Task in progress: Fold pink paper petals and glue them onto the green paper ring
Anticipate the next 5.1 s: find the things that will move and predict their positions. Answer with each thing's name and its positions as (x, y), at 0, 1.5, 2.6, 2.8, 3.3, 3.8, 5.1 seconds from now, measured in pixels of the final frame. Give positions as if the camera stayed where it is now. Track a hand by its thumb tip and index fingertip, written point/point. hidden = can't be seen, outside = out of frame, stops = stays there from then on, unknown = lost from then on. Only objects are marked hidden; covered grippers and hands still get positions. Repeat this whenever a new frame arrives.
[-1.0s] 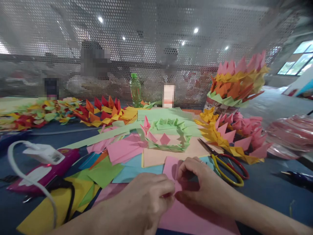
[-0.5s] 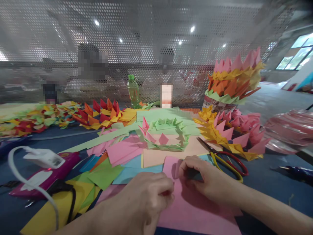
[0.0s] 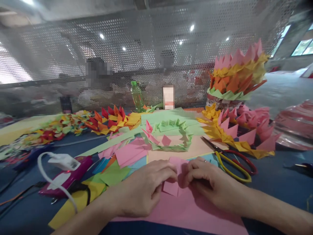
left hand: (159, 187)/(178, 186) (174, 186)/(174, 190) (177, 189)/(174, 191) (179, 189)/(175, 192) (182, 198)/(169, 183) (174, 190)/(165, 185) (170, 208)/(180, 207)
right hand: (198, 184)/(186, 191) (198, 212)/(188, 217) (202, 210)/(181, 212) (200, 218)/(180, 214) (198, 209)/(185, 220) (199, 204)/(181, 214) (185, 187)/(188, 190)

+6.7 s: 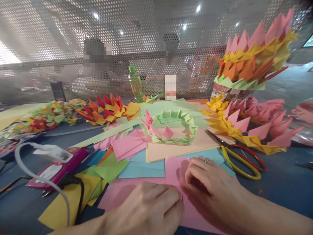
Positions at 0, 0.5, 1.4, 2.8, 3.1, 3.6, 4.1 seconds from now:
small pink paper piece: (179, 180) (179, 179) (180, 179) (191, 166) (189, 185) (179, 185) (190, 186)
left hand: (175, 210)/(183, 211) (187, 216)/(191, 207) (176, 205)/(178, 223) (198, 172)/(193, 160) (184, 194)/(186, 179) (174, 185)/(184, 164) (184, 203)/(185, 209)
right hand: (187, 182)/(193, 190) (189, 184)/(191, 190) (182, 189)/(190, 184) (214, 163)/(198, 164) (211, 188)/(191, 184) (197, 196)/(193, 202) (206, 188)/(191, 195)

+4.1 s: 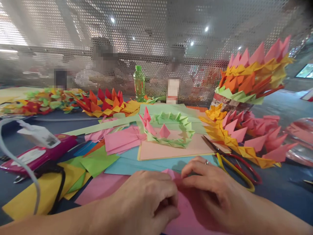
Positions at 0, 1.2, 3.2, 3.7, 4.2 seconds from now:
left hand: (172, 209)/(172, 215) (165, 196)/(167, 206) unknown
right hand: (197, 194)/(181, 199) (203, 189)/(191, 207) (209, 202)/(189, 216) (200, 212)/(190, 220) (202, 204)/(201, 225)

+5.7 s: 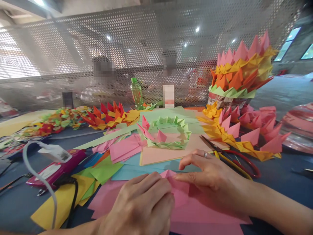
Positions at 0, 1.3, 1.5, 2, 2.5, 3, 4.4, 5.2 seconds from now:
small pink paper piece: (177, 187) (177, 179) (176, 177) (174, 177) (174, 178) (174, 177) (176, 176) (177, 177)
left hand: (164, 197)/(170, 209) (176, 201)/(178, 205) (173, 205)/(175, 208) (175, 211)/(174, 214) (177, 214)/(176, 213) (174, 210)/(172, 221) (178, 217)/(180, 204) (179, 213)/(181, 202)
right hand: (193, 181)/(175, 180) (192, 193)/(191, 196) (188, 189)/(188, 197) (181, 184)/(189, 190) (180, 184)/(190, 190) (180, 182)/(191, 185) (179, 181)/(190, 185) (181, 179)/(184, 173)

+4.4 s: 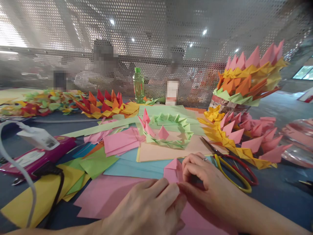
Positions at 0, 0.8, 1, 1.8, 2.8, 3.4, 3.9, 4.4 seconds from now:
small pink paper piece: (175, 176) (177, 177) (178, 178) (179, 181) (180, 181) (180, 180) (180, 180) (176, 180)
left hand: (174, 220)/(177, 207) (175, 216)/(178, 205) (176, 223)/(175, 216) (171, 184)/(181, 186) (166, 185)/(172, 189) (168, 185)/(172, 189) (168, 186)/(173, 191) (164, 176)/(166, 169)
right hand: (178, 182)/(190, 188) (181, 181)/(185, 174) (185, 177)/(185, 173) (196, 206)/(187, 223) (200, 203)/(190, 215) (201, 207)/(189, 217) (192, 210)/(183, 216) (194, 217)/(193, 227)

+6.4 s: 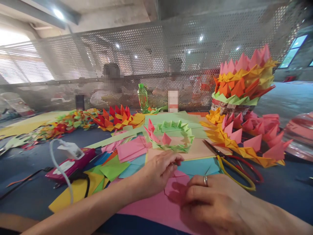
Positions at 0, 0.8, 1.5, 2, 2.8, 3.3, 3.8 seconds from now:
small pink paper piece: hidden (178, 179) (183, 180) (183, 178) (183, 174) stops
left hand: (176, 165)/(184, 164) (176, 169)/(173, 170) (170, 172)/(175, 169) (173, 186)/(183, 189) (171, 200)/(184, 194) (172, 193)/(185, 192) (168, 185)/(179, 189)

